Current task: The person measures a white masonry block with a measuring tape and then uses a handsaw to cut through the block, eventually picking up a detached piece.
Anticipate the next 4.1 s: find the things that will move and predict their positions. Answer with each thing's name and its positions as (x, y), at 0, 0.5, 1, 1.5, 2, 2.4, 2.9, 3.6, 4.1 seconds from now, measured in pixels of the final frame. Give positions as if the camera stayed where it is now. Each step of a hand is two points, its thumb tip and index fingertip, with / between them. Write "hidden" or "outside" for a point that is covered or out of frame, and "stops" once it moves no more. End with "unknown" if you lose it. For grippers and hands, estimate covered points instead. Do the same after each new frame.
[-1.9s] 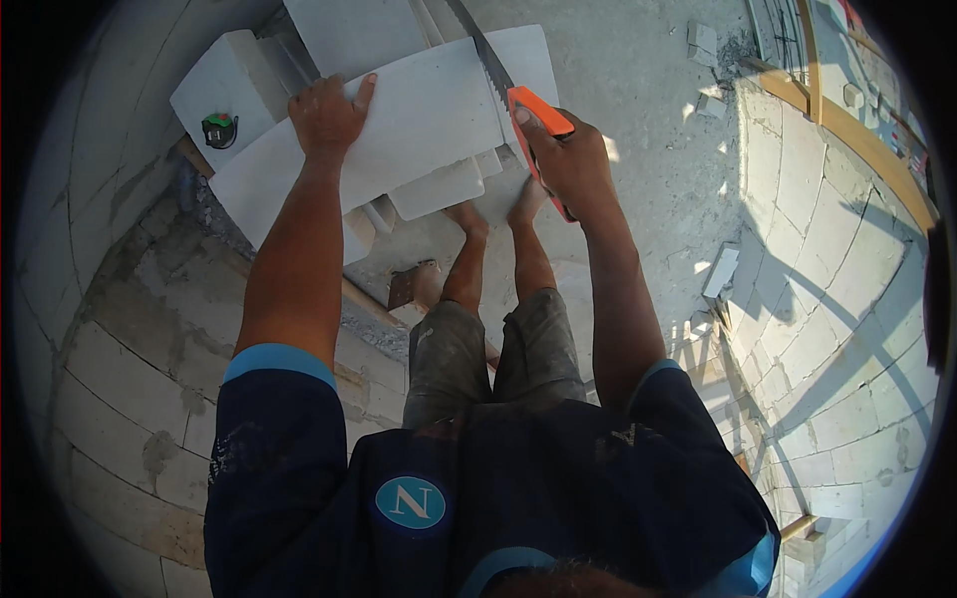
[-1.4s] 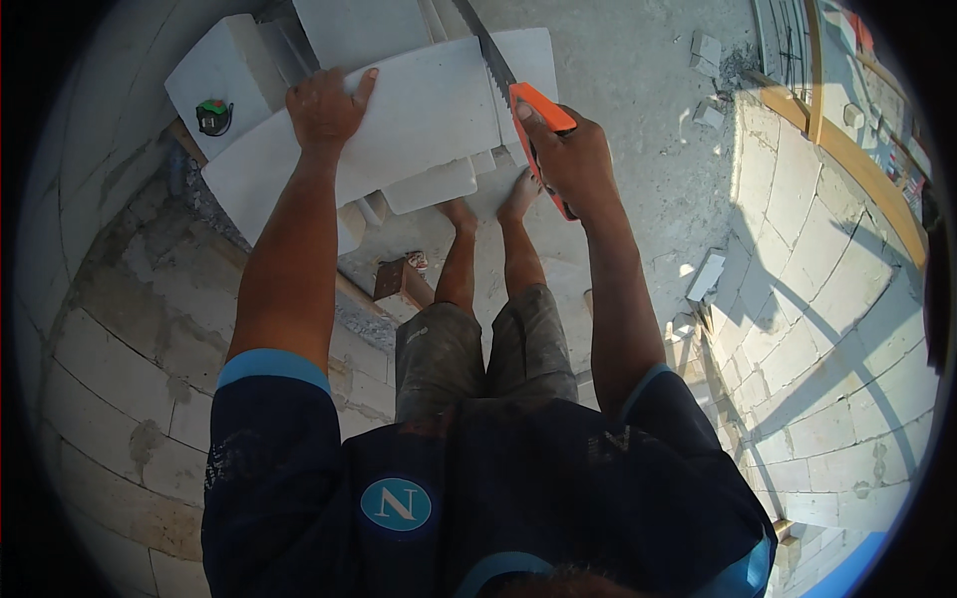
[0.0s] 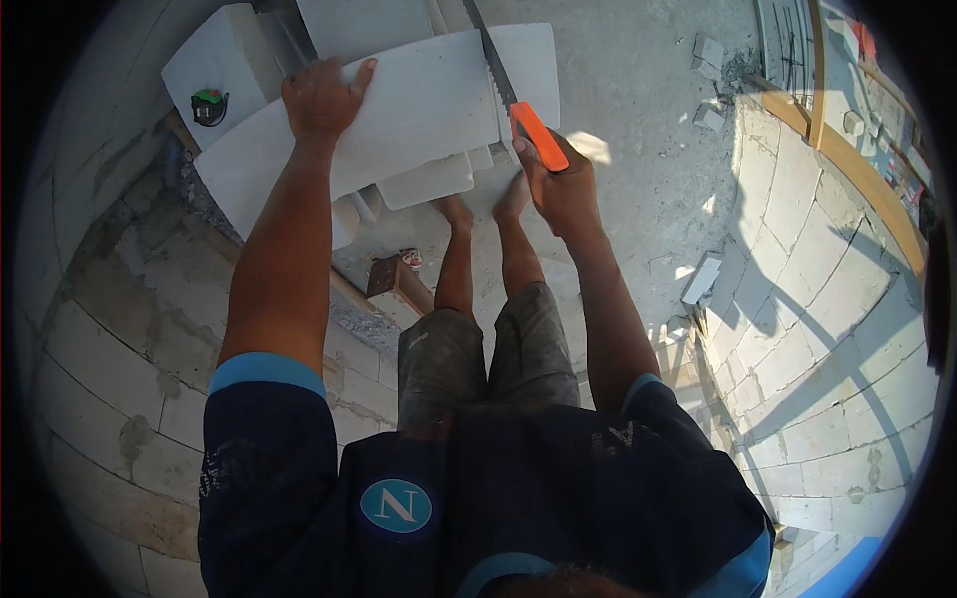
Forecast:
handsaw with orange handle: (511, 99) (512, 143) (526, 174) (527, 197) (529, 194) (534, 212) (530, 204) (510, 143) (517, 175)
left hand: (371, 66)/(337, 65) (362, 80)/(326, 87) (358, 67)/(324, 72) (358, 67)/(324, 67) (356, 69)/(320, 70) (359, 67)/(324, 69) (356, 70)/(319, 69) (367, 74)/(333, 76) (355, 69)/(322, 70)
right hand: (523, 146)/(530, 141) (520, 198)/(527, 181) (532, 231)/(541, 204) (528, 242)/(539, 215) (532, 243)/(539, 216) (535, 258)/(546, 228) (534, 262)/(546, 227) (515, 193)/(526, 172) (521, 227)/(532, 199)

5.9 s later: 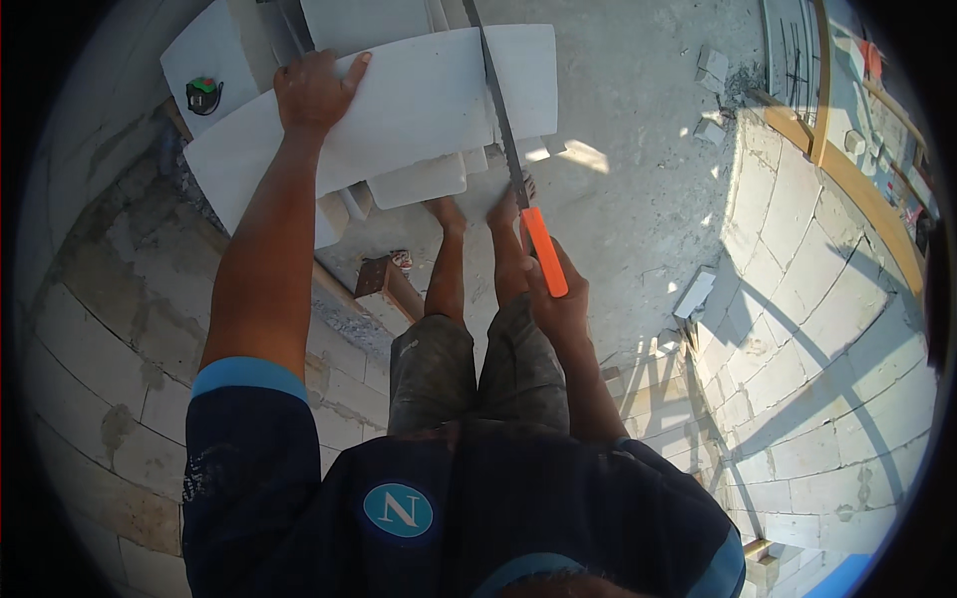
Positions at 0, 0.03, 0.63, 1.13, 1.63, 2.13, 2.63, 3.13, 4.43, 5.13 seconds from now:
handsaw with orange handle: (523, 200) (534, 217) (527, 137) (522, 122) (525, 143) (518, 173) (508, 211) (510, 242) (511, 220) (519, 181)
left hand: (365, 57)/(329, 61) (368, 54)/(332, 58) (382, 50)/(347, 43) (383, 45)/(347, 38) (375, 50)/(341, 41) (366, 38)/(329, 27) (364, 41)/(321, 38) (356, 39)/(315, 40) (357, 37)/(314, 29) (363, 34)/(317, 23)
right hand: (520, 240)/(531, 212) (525, 245)/(537, 216) (531, 206)/(541, 184) (527, 181)/(536, 165) (520, 203)/(531, 181) (509, 234)/(527, 209) (506, 259)/(524, 234) (501, 278)/(518, 253) (505, 260)/(519, 237) (512, 240)/(525, 215)

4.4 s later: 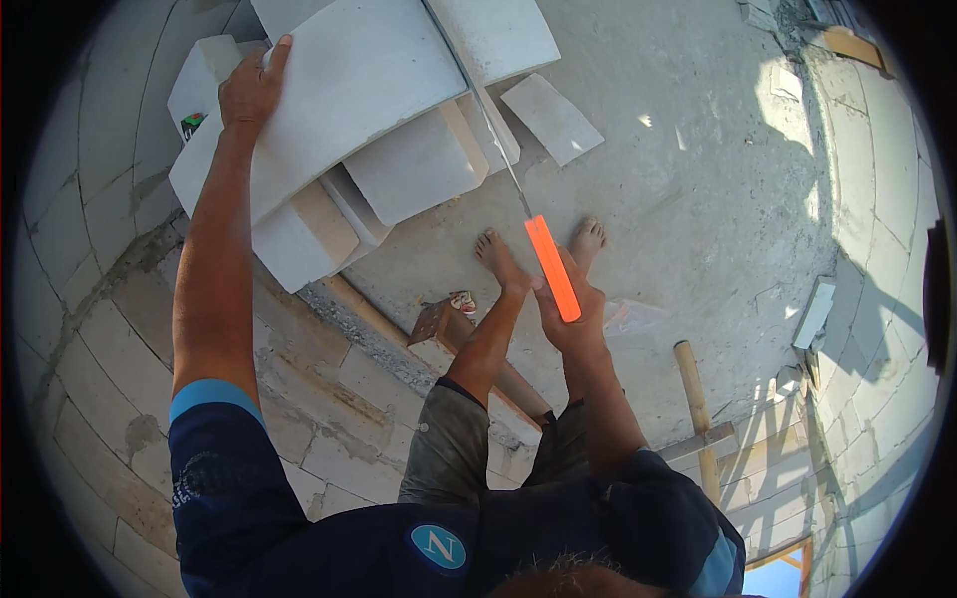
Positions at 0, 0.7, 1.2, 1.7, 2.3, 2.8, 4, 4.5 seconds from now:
handsaw with orange handle: (528, 209) (518, 144) (485, 95) (434, 22) (407, 16) outside outside (436, 15)
left hand: (290, 41)/(266, 53) (293, 36)/(265, 46) (299, 40)/(273, 51) (313, 38)/(294, 59) (313, 47)/(295, 73) (316, 45)/(294, 72) (320, 42)/(299, 69) (314, 55)/(292, 78)
right hand: (528, 273)/(548, 236) (527, 235)/(543, 195) (499, 197)/(523, 165) (452, 62)/(502, 95) (393, 10)/(479, 80) outside/(451, 10) outside/(477, 29) (435, 35)/(480, 52)

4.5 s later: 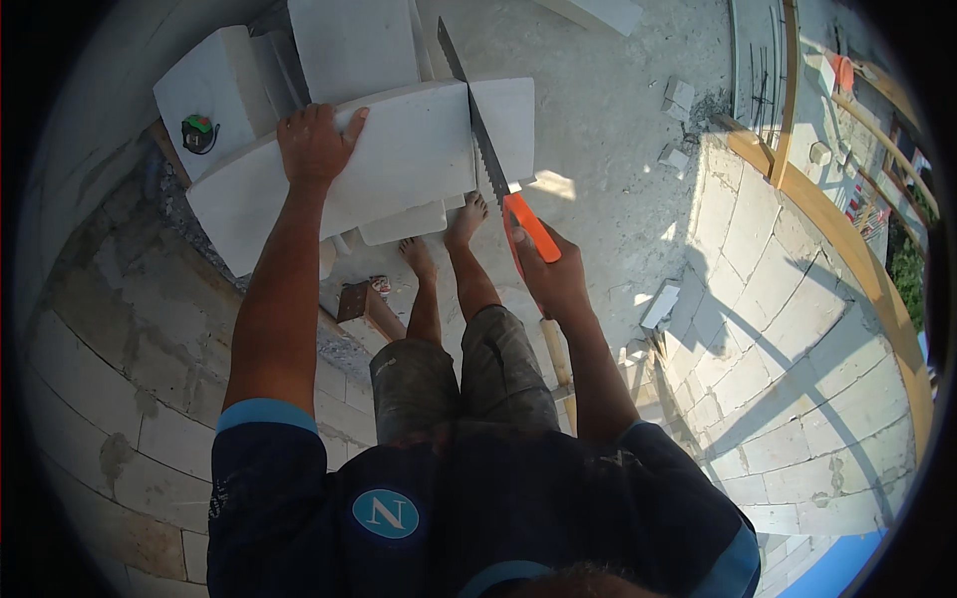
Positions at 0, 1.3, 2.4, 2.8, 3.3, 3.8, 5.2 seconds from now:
handsaw with orange handle: (502, 190) (498, 187) (513, 212) (519, 252) (508, 219) (503, 177) (504, 164)
right hand: (511, 226)/(515, 218) (517, 224)/(519, 216) (523, 258)/(527, 242) (519, 277)/(522, 254) (516, 265)/(519, 247) (506, 234)/(510, 221) (509, 203)/(511, 219)

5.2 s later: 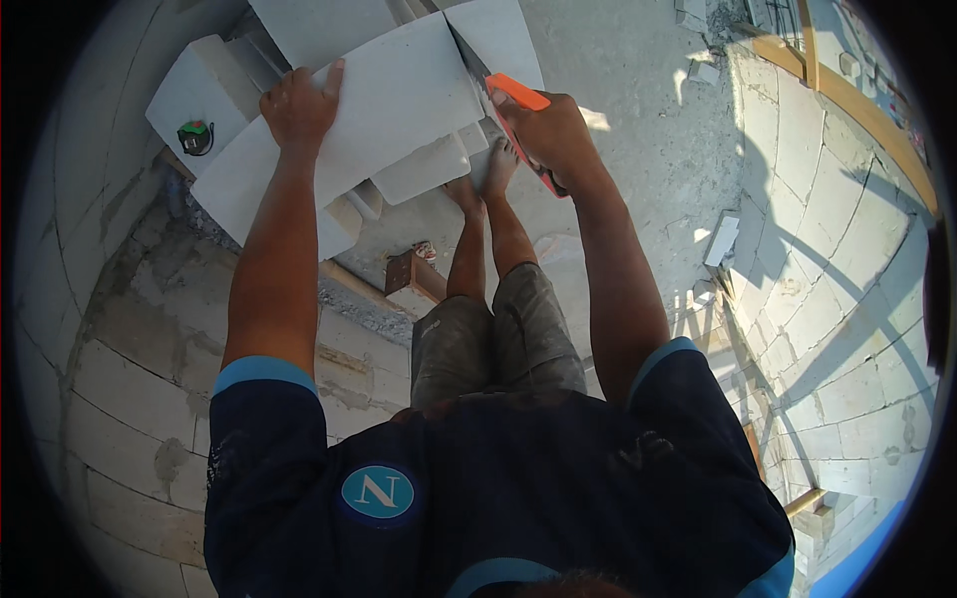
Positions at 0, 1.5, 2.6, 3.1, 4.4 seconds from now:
handsaw with orange handle: (486, 78) (472, 86) (495, 103) (474, 82) (505, 132)
right hand: (502, 116)/(512, 136) (506, 107)/(527, 137) (529, 129)/(543, 151) (513, 108)/(531, 131) (520, 160)/(519, 156)

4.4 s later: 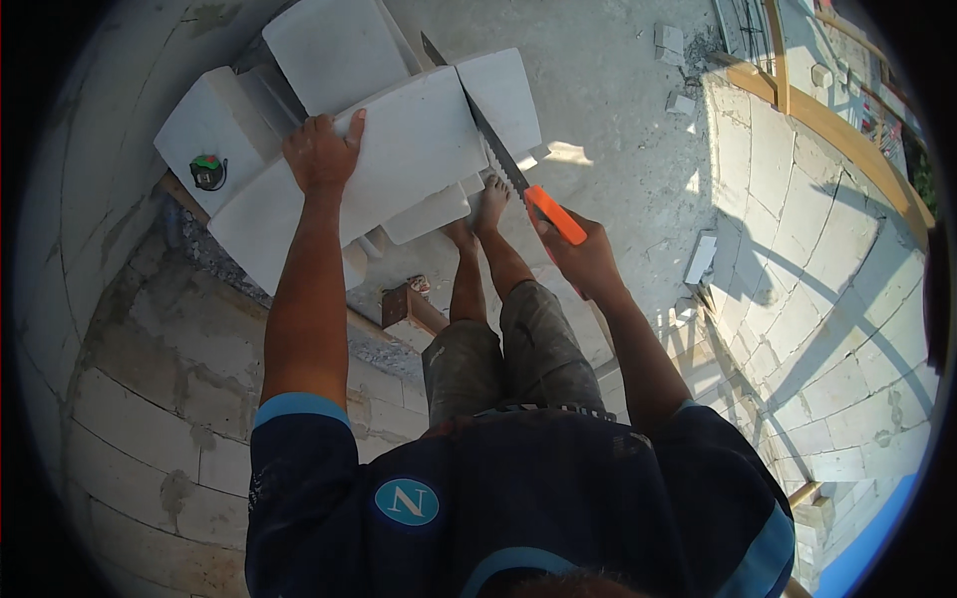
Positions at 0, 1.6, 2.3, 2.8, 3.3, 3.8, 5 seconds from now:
handsaw with orange handle: (523, 185) (531, 217) (515, 163) (522, 208) (544, 247) (557, 216) (512, 153)
right hand: (537, 211)/(535, 206) (548, 261)/(547, 240) (535, 216)/(535, 200) (543, 251)/(544, 231) (555, 283)/(556, 256) (581, 240)/(588, 250) (547, 172)/(562, 186)

